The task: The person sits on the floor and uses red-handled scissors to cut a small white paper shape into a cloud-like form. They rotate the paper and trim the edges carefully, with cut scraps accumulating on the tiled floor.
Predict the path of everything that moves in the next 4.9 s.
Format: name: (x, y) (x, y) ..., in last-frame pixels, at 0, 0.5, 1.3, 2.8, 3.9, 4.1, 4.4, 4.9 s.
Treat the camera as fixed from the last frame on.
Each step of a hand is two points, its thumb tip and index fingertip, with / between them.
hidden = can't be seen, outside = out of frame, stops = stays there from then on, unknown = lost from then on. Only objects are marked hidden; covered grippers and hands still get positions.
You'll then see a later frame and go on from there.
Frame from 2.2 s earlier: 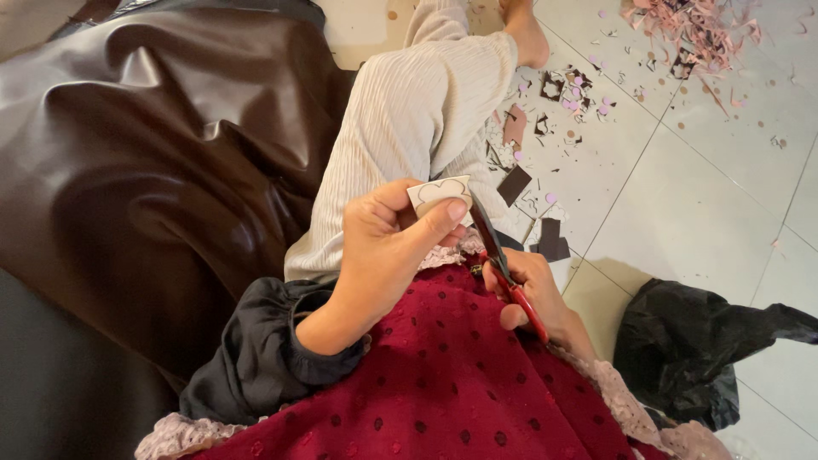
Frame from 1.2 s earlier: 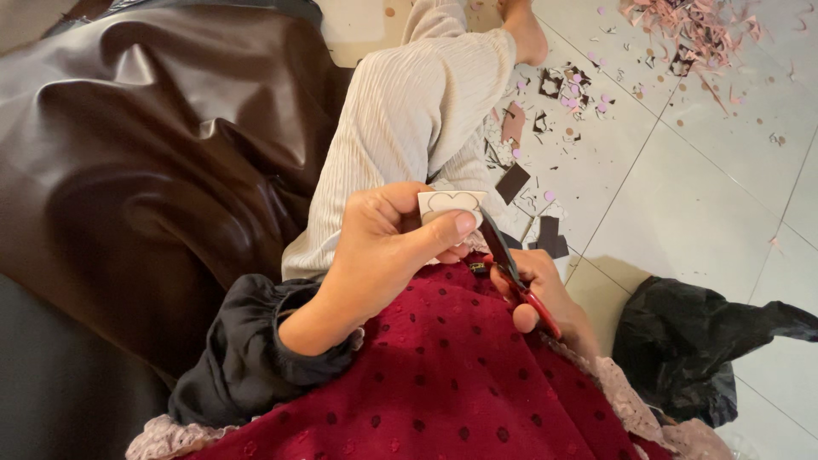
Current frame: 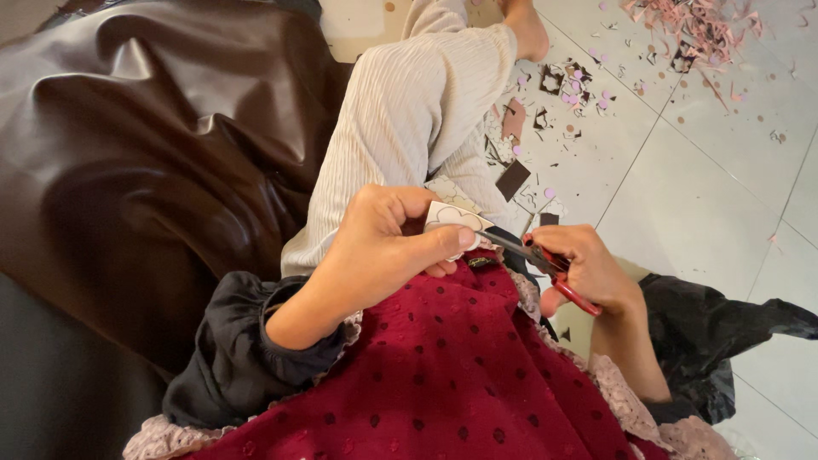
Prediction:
red-handled scissors: (539, 259) (531, 245) (506, 261) (507, 264) stops
white paper with flower outline: (456, 227) (460, 213) (472, 237) (488, 253) (481, 252) (474, 245) stops
left hand: (466, 233)/(468, 233) (470, 220)/(470, 212) (485, 232)/(478, 242) (497, 245)/(488, 266) (486, 235)/(483, 235) stops
right hand: (547, 318)/(555, 259) (553, 303)/(498, 246) (540, 312)/(474, 252) (507, 281)/(496, 253) (531, 284)/(490, 254) (535, 297)/(478, 243) (531, 298)/(479, 246) (537, 298)/(482, 248)

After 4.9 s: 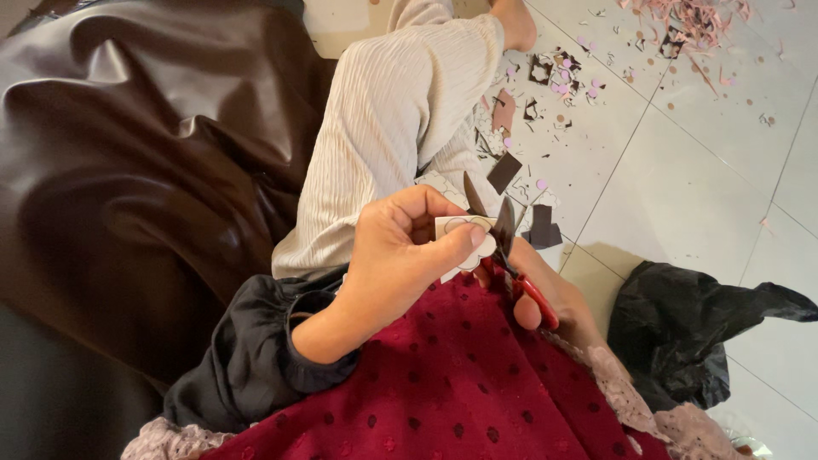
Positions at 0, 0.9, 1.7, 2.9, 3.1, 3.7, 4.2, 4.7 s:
red-handled scissors: (505, 259) (505, 257) (502, 255) (579, 203) (572, 201) (546, 197) (492, 244) (490, 245)
white paper with flower outline: (465, 243) (459, 244) (451, 231) (476, 210) (474, 216) (459, 214) (455, 218) (452, 213)
left hand: (475, 231)/(470, 226) (469, 238)/(465, 233) (464, 226)/(452, 224) (465, 216)/(459, 205) (462, 205)/(460, 202) (462, 214)/(464, 206) (461, 216)/(457, 214) (457, 210)/(457, 209)
right hand: (530, 290)/(474, 241) (545, 313)/(506, 284) (539, 305)/(503, 281) (492, 232)/(518, 218) (493, 228)/(519, 217) (520, 252)/(498, 205) (524, 303)/(470, 259) (525, 303)/(467, 258)

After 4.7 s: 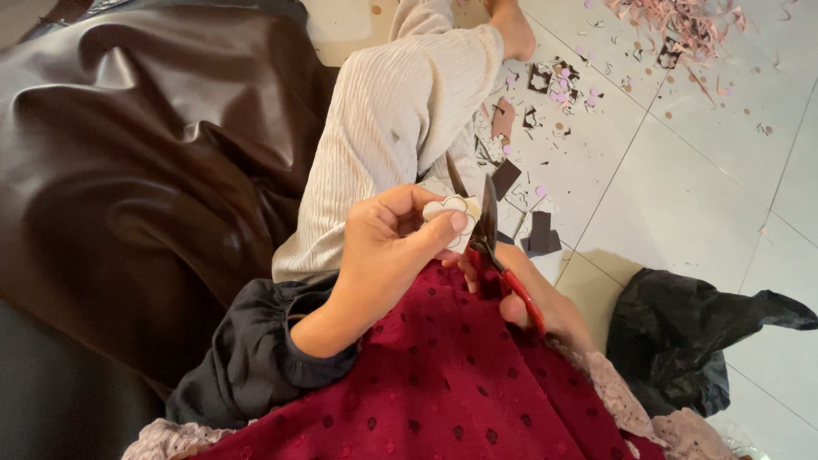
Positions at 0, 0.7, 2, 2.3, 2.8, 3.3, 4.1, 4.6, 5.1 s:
white paper with flower outline: (452, 220) (452, 224) (454, 236) (453, 237) (455, 238) (464, 227) (449, 227) (451, 239) (448, 243)
left hand: (457, 217)/(457, 216) (459, 225)/(451, 212) (462, 237)/(437, 209) (463, 238)/(433, 208) (466, 237)/(437, 208) (465, 225)/(451, 211) (457, 223)/(457, 208) (462, 231)/(456, 226) (458, 235)/(448, 236)
right hand: (523, 310)/(466, 264) (536, 317)/(461, 278) (544, 315)/(490, 289) (546, 314)/(498, 289) (497, 287)/(473, 276) (537, 306)/(480, 274) (548, 304)/(478, 276) (540, 310)/(485, 286) (540, 312)/(503, 287)

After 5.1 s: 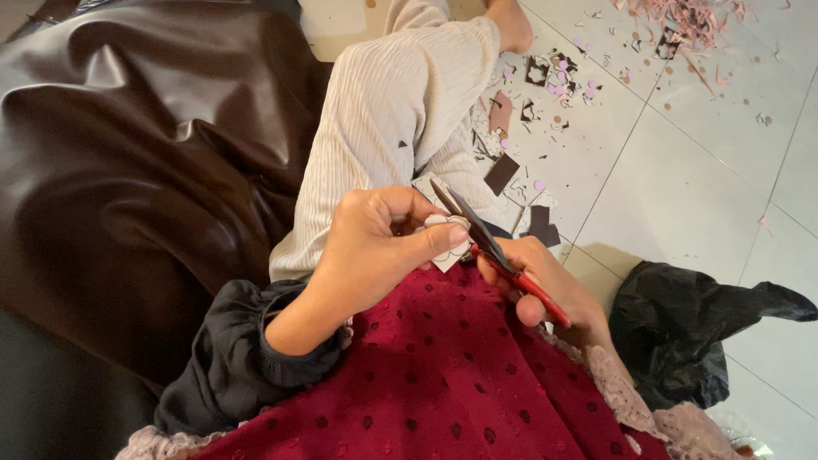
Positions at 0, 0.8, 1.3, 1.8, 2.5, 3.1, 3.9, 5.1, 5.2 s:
red-handled scissors: (493, 252) (493, 252) (497, 247) (521, 207) (497, 232) (489, 244) (485, 247) stops
white paper with flower outline: (446, 239) (448, 239) (445, 233) (467, 216) (429, 187) stops
left hand: (456, 230)/(446, 232) (459, 229)/(449, 233) (451, 222)/(444, 226) (446, 216)/(459, 202) (424, 190)/(412, 166) stops
right hand: (539, 307)/(502, 282) (539, 307)/(509, 282) (527, 298)/(491, 270) (482, 241)/(474, 231) (488, 274)/(480, 259) (478, 287)/(484, 275) (487, 296)/(489, 285) (478, 295)/(476, 279) (479, 295)/(477, 280)

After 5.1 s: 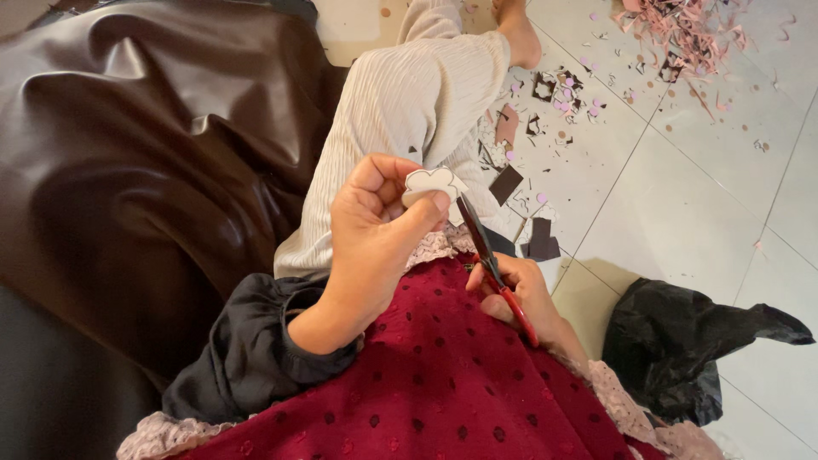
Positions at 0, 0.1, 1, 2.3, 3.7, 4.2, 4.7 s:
red-handled scissors: (487, 258) (488, 259) (489, 261) (509, 264) (506, 266) stops
white paper with flower outline: (436, 193) (437, 195) (437, 198) (442, 211) (462, 182) stops
left hand: (437, 197)/(421, 174) (439, 200)/(423, 176) (442, 202)/(426, 180) (448, 225)/(444, 195) (447, 207)/(434, 166) stops
right hand: (481, 305)/(479, 289) (481, 304)/(479, 290) (489, 301)/(491, 301) (510, 314)/(526, 297) (498, 315)/(503, 292) (509, 317)/(496, 298) (505, 314)/(493, 301)

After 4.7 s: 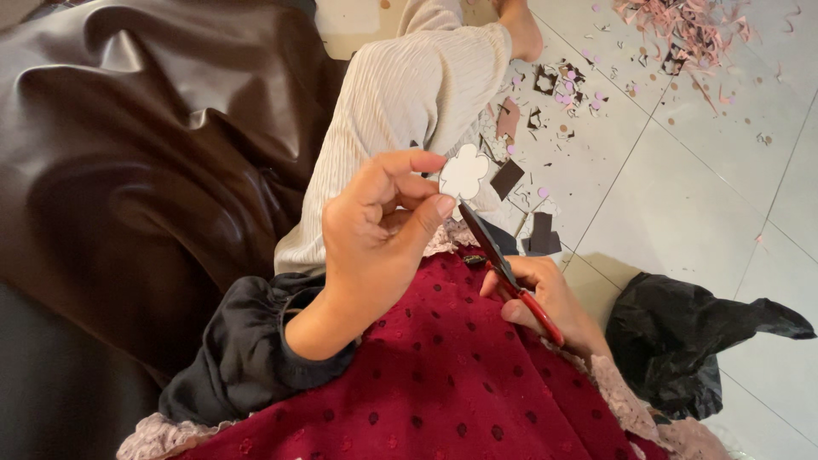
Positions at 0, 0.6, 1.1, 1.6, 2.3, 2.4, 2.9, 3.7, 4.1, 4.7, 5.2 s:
red-handled scissors: (501, 263) (495, 262) (494, 262) (518, 251) (570, 220) (570, 219) (561, 215) (607, 199) (515, 230) (493, 257) (493, 262)
white paper with flower outline: (463, 174) (462, 176) (460, 175) (452, 178) (478, 218) (477, 219) (471, 220) (436, 186) (452, 218) (467, 233) (469, 239)
left hand: (445, 198)/(436, 163) (445, 197)/(437, 167) (443, 197)/(437, 167) (439, 199)/(425, 159) (476, 225)/(476, 223) (475, 223)/(474, 222) (461, 213)/(461, 214) (440, 196)/(433, 180) (457, 213)/(452, 195) (470, 228)/(458, 213) (471, 229)/(459, 221)
right hand: (505, 310)/(494, 297) (503, 312)/(489, 298) (501, 309)/(506, 305) (517, 309)/(503, 288) (487, 242)/(512, 237) (486, 242)/(511, 237) (483, 247)/(508, 242) (547, 215)/(561, 212) (508, 286)/(473, 254) (522, 316)/(458, 263) (529, 317)/(457, 260)

